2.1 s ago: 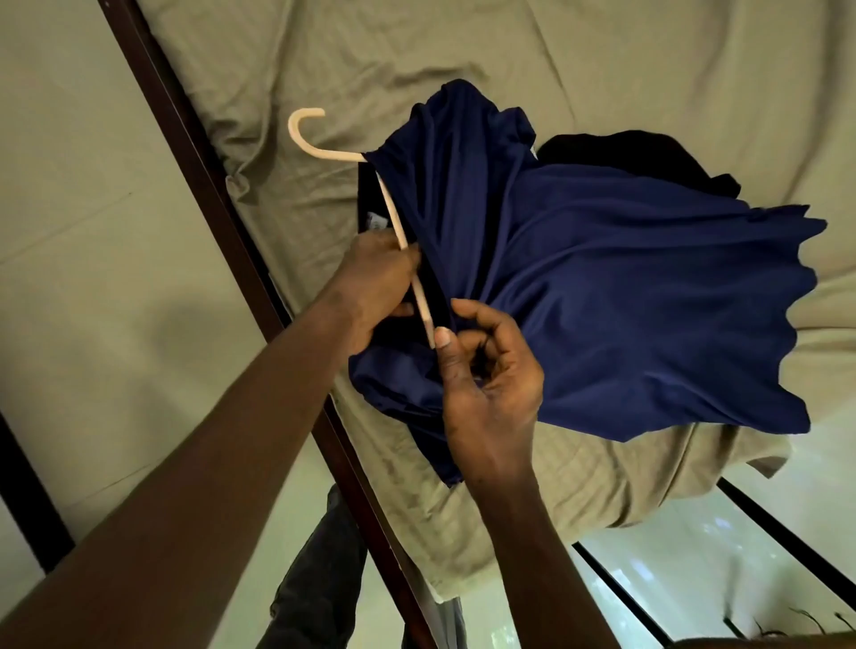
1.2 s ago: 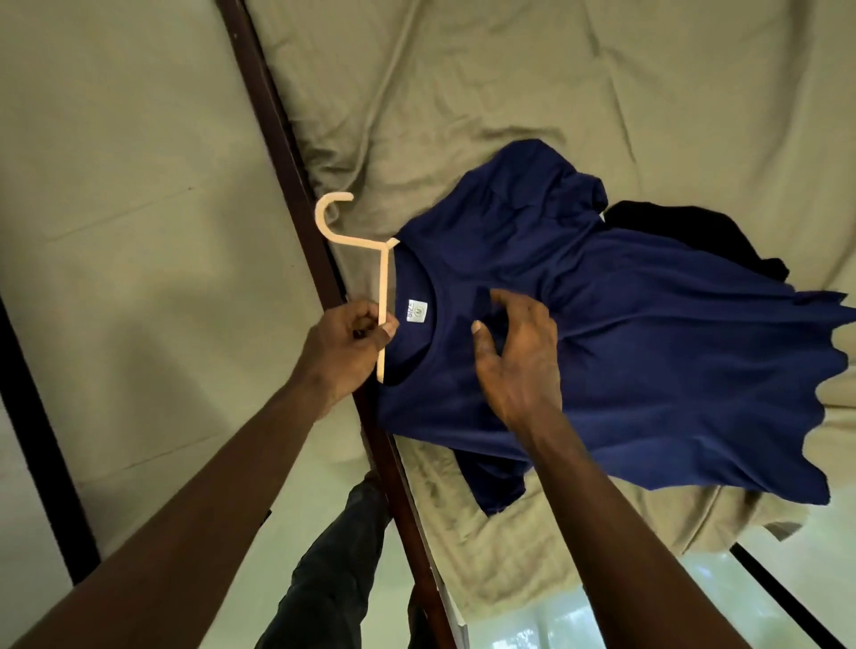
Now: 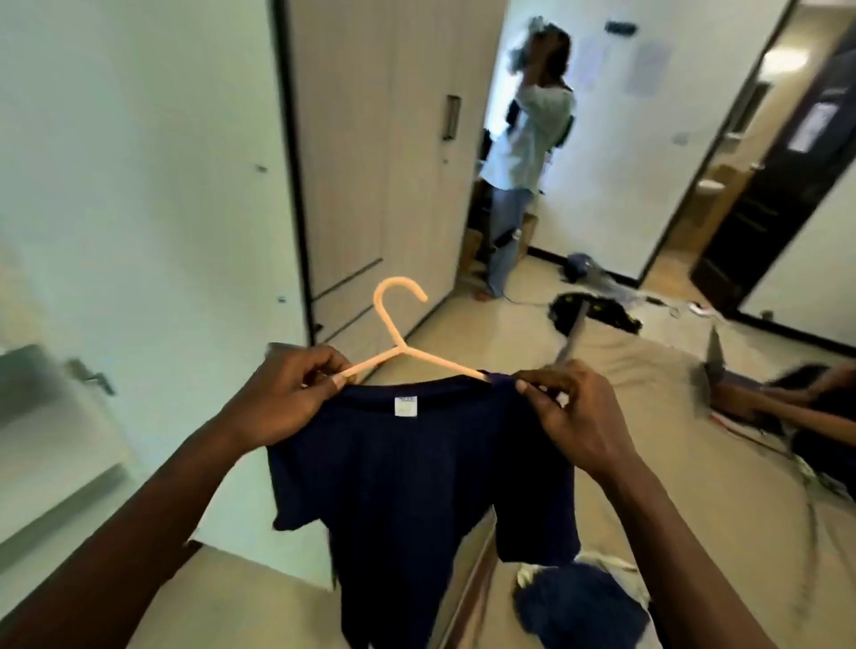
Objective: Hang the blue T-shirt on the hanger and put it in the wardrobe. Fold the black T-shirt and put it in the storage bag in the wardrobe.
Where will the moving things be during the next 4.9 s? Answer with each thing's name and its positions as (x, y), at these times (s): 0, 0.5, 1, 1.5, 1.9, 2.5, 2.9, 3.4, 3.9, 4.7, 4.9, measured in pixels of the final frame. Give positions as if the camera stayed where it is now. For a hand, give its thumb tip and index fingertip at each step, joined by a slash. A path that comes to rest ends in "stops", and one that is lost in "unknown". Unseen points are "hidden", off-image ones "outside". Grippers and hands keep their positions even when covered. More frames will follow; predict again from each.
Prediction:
navy blue T-shirt: (408, 502) outside outside outside outside outside outside hidden hidden hidden hidden
peach plastic hanger: (403, 349) outside outside hidden hidden hidden hidden hidden hidden hidden hidden
left hand: (340, 381)/(351, 386) outside unknown
right hand: (522, 387)/(510, 379) (43, 293)/(19, 295) outside unknown

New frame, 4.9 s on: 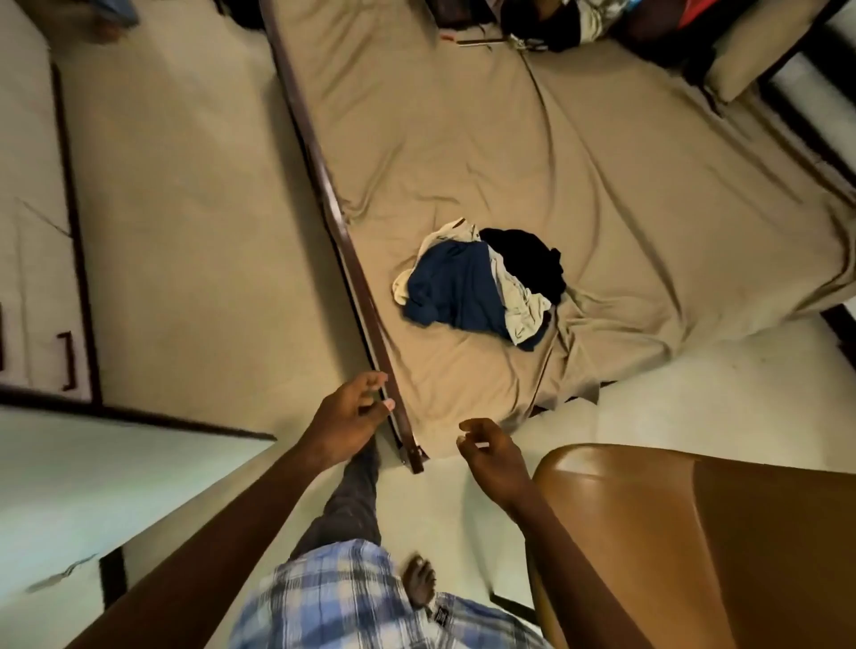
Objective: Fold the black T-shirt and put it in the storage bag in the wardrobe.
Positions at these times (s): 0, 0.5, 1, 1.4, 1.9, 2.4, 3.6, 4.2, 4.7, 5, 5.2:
black T-shirt with white print: (528, 260) (528, 260) (528, 260) (528, 260) (451, 231) (472, 171) (584, 195) (584, 236) (584, 251) (583, 245) (589, 247)
bundle of blue and grey clothes: (465, 285) (465, 285) (461, 279) (397, 201) (386, 204) (385, 205) (398, 227) stops
cream garment: hidden hidden hidden hidden hidden (471, 235) (427, 286) stops
left hand: (390, 404)/(388, 380) (429, 302)/(411, 288) (433, 290)/(428, 286) (386, 186)/(375, 175) (426, 250)/(420, 220) (420, 249)/(407, 208) (617, 102)/(609, 83) (624, 134)/(606, 121) (548, 176)/(535, 176) (549, 140)/(517, 122) (549, 135)/(557, 127)
right hand: (459, 439)/(460, 430) (487, 320)/(515, 313) (492, 297)/(509, 290) (411, 223)/(433, 216) (450, 248)/(450, 240) (510, 138)/(502, 162) (729, 101)/(712, 91) (768, 83)/(784, 65) outside outside outside

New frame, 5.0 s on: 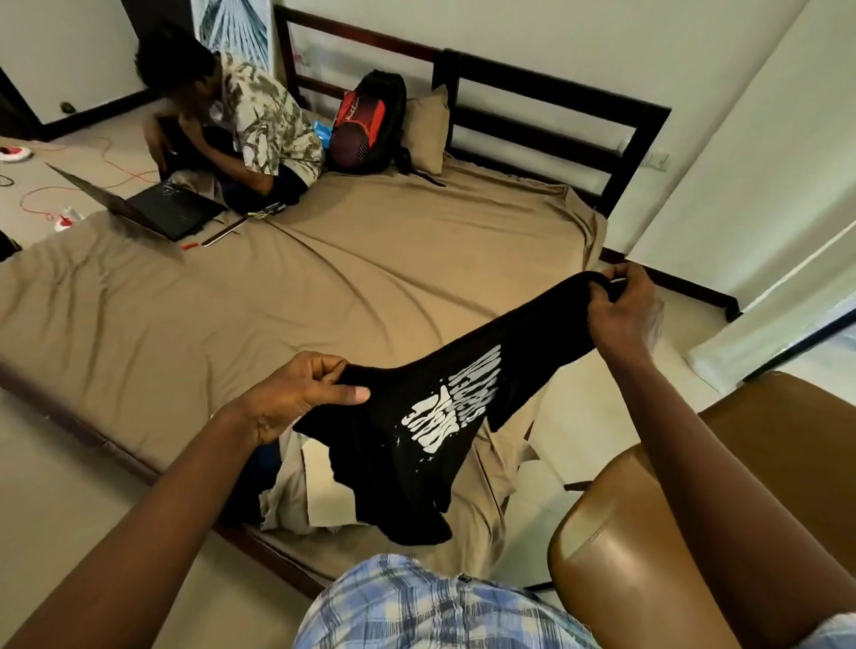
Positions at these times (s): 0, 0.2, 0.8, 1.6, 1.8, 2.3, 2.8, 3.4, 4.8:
black T-shirt with white print: (448, 408) (452, 401) (436, 388) (482, 339) (484, 275) (466, 338) (430, 435) (436, 447) (448, 427)
left hand: (370, 402)/(328, 397) (362, 379)/(364, 369) (333, 322)/(323, 313) (374, 264)/(364, 263) (380, 214)/(387, 208) (349, 359)/(359, 343) (326, 486)/(325, 483) (395, 389)/(392, 380) (464, 354)/(462, 352)
right hand: (597, 282)/(603, 274) (593, 280)/(599, 272) (604, 319)/(596, 301) (573, 279)/(570, 283) (583, 245)/(578, 238) (534, 397)/(524, 388) (485, 536)/(481, 534) (500, 411)/(505, 409) (545, 382)/(546, 384)

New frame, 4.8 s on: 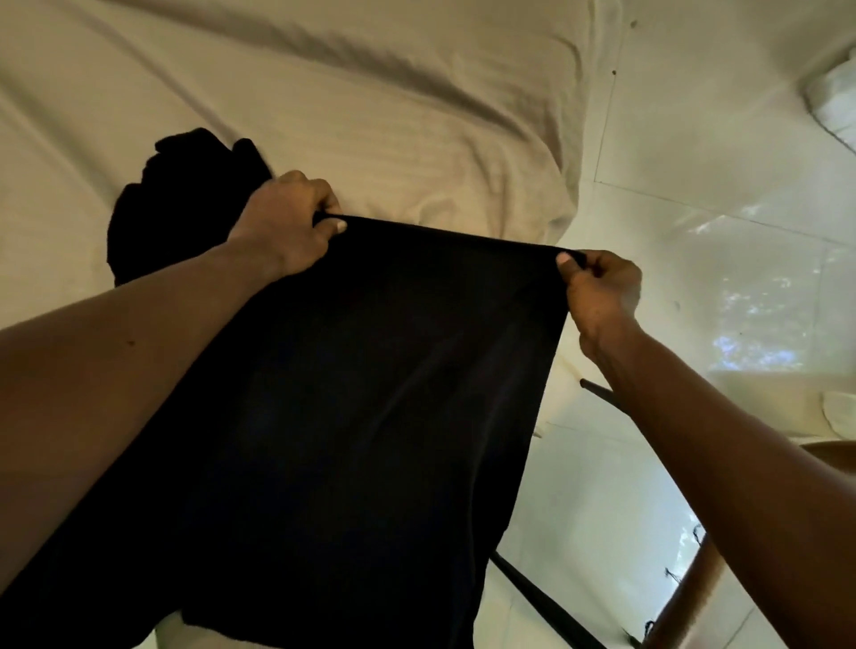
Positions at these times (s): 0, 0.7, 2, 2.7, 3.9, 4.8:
black T-shirt with white print: (334, 415) (313, 406) (328, 416) (321, 492) (302, 480) (258, 501)
left hand: (338, 223)/(331, 216) (497, 473)/(475, 486) (320, 265)/(309, 229) (232, 349)/(218, 323) (177, 334)/(134, 325) (132, 314)/(121, 326)
right hand: (562, 255)/(565, 257) (548, 293)/(549, 302) (568, 274)/(555, 268) (562, 382)/(576, 384) (243, 308)/(275, 280) (132, 449)/(101, 443)

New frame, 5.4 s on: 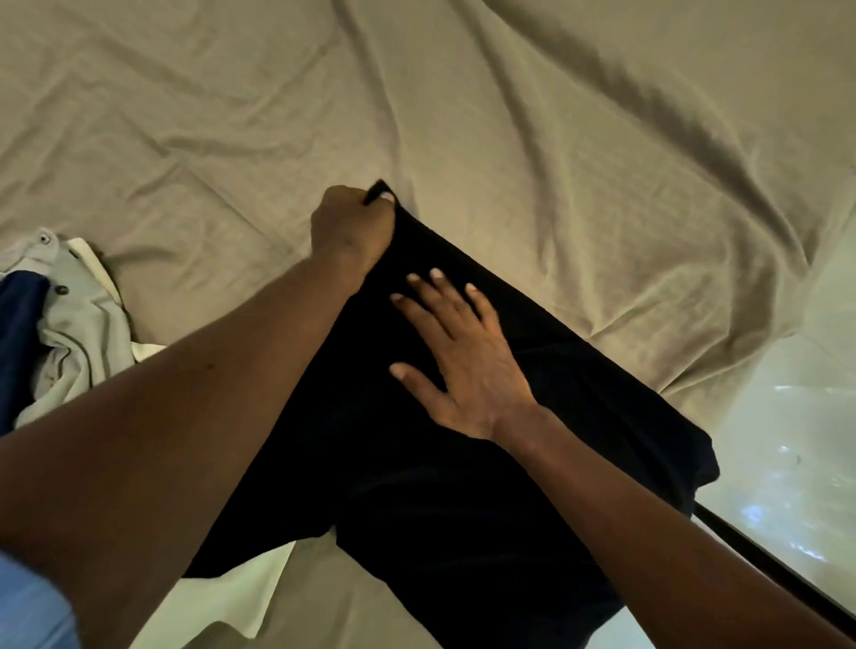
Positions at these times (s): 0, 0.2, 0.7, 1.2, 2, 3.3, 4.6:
black T-shirt with white print: (448, 462) (448, 458) (456, 451) (452, 457) (451, 444) (478, 444) (463, 440)
left hand: (382, 196)/(380, 218) (354, 188)/(371, 209) (373, 182)/(365, 189) (367, 268)/(361, 271) (376, 233)/(367, 240) (452, 388)/(462, 308) (361, 606)/(403, 543)
right hand: (396, 359)/(401, 293) (429, 367)/(441, 294) (422, 389)/(425, 309) (451, 325)/(442, 326) (482, 294)/(504, 265) (723, 442)/(720, 445) outside

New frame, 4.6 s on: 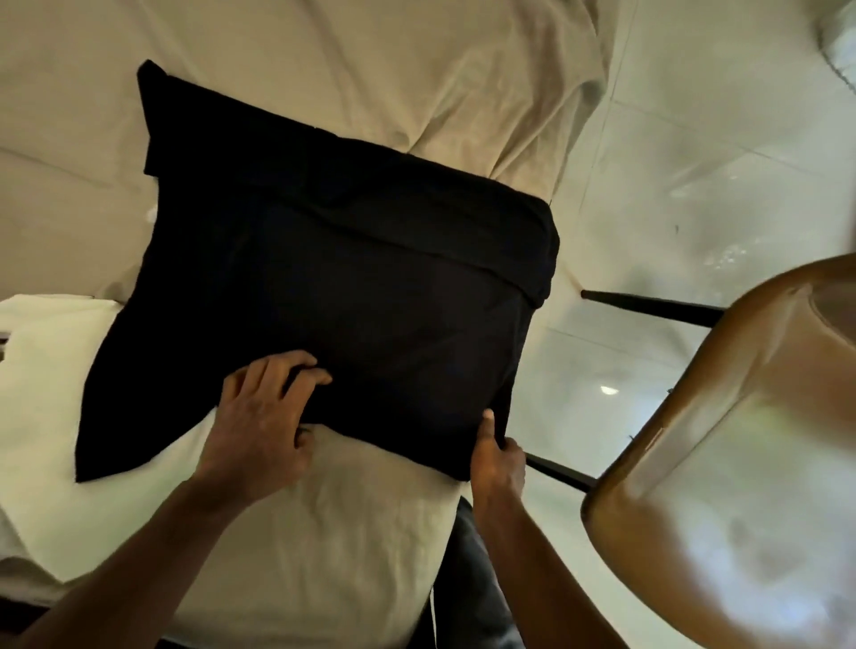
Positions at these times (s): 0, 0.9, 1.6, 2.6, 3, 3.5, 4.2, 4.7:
black T-shirt with white print: (341, 288) (364, 266) (368, 242) (332, 215) (326, 228) (314, 212) (346, 217) (355, 212)
left hand: (298, 444)/(317, 386) (271, 297)/(302, 292) (241, 295)/(242, 240) (151, 250)/(132, 233) (124, 225)/(109, 229) (141, 206)/(147, 251) (157, 185)/(127, 140) (145, 190)/(110, 129)
right hand: (497, 412)/(484, 437) (563, 408)/(551, 391) (499, 304)/(503, 271) (253, 262)/(254, 236) (269, 177)/(257, 177) (251, 209)/(259, 219) (260, 196)/(276, 173) (269, 258)/(305, 182)

